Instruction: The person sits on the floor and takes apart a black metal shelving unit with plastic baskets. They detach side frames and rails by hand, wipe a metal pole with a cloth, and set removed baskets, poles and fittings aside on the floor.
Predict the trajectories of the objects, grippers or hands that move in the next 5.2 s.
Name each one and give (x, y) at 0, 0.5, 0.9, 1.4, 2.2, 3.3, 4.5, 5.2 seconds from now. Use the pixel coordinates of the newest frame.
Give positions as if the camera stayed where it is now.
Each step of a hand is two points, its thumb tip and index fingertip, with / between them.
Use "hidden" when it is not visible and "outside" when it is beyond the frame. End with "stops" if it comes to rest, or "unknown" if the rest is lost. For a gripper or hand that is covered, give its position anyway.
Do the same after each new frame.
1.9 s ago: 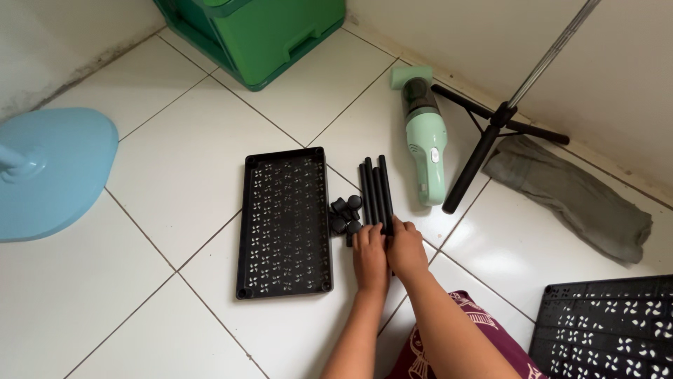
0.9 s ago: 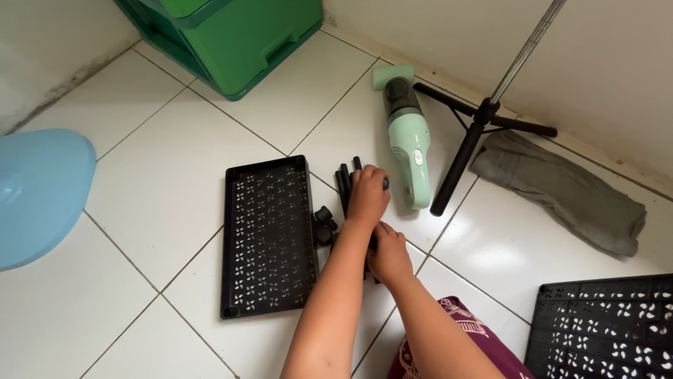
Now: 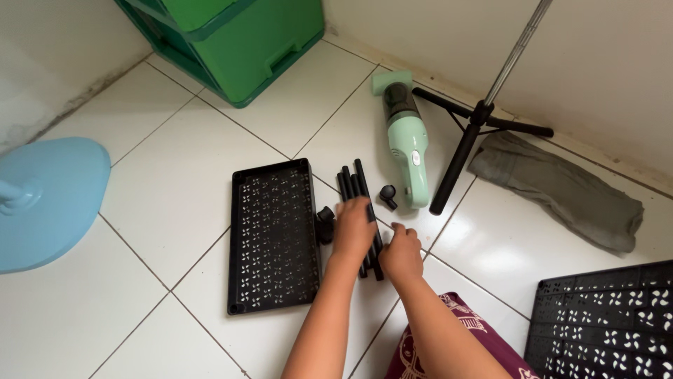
bunch of short black poles: (365, 218) (365, 218) (365, 224) (361, 220) (357, 217) (351, 204) stops
black caster wheel: hidden (397, 222) (387, 221) (381, 218) stops
black shelving unit with baskets: (604, 326) (604, 326) (604, 326) (604, 326) (604, 326) (604, 326) outside outside
left hand: (370, 224)/(367, 203) (347, 226)/(342, 207) (351, 221)/(346, 206) (362, 230)/(360, 218) (358, 275)/(353, 251) (392, 273)/(386, 245) outside (653, 270)/(600, 212)
right hand: (389, 248)/(395, 224) (400, 240)/(400, 212) (393, 239)/(389, 209) (387, 276)/(373, 225) (383, 267)/(372, 233) (398, 285)/(396, 246) outside outside

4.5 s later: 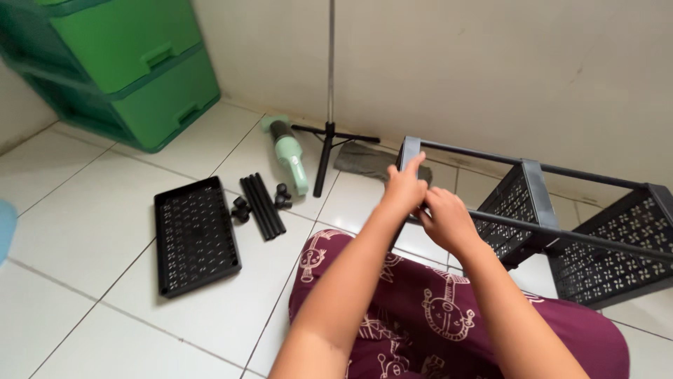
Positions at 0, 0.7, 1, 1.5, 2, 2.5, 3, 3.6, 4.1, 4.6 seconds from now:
black shelving unit with baskets: (531, 219) (505, 212) stops
left hand: (422, 184)/(420, 154) (385, 163)/(366, 148) stops
right hand: (415, 210)/(422, 204) (376, 199)/(384, 197) (374, 199)/(379, 194) (375, 200)/(379, 194) (374, 200)/(380, 196) stops

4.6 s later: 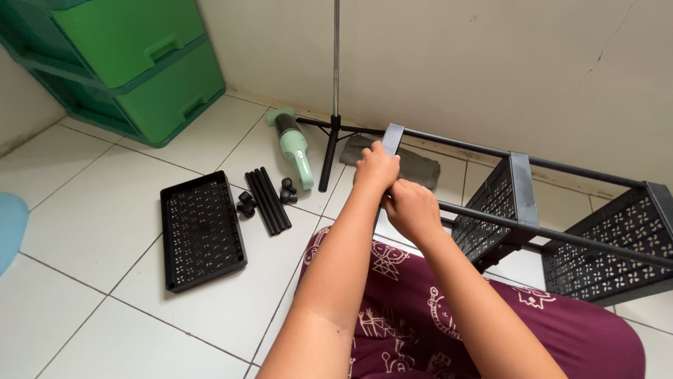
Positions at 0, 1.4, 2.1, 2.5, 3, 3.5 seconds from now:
left hand: (397, 157)/(376, 146) (395, 159)/(384, 135) (395, 158)/(385, 134) (396, 158)/(385, 134) (396, 158)/(386, 134) (396, 133)/(378, 129)
right hand: (383, 196)/(391, 196) (407, 200)/(417, 198) (407, 199)/(417, 199) (407, 199)/(417, 199) (407, 198)/(417, 198) (420, 155)/(429, 133)

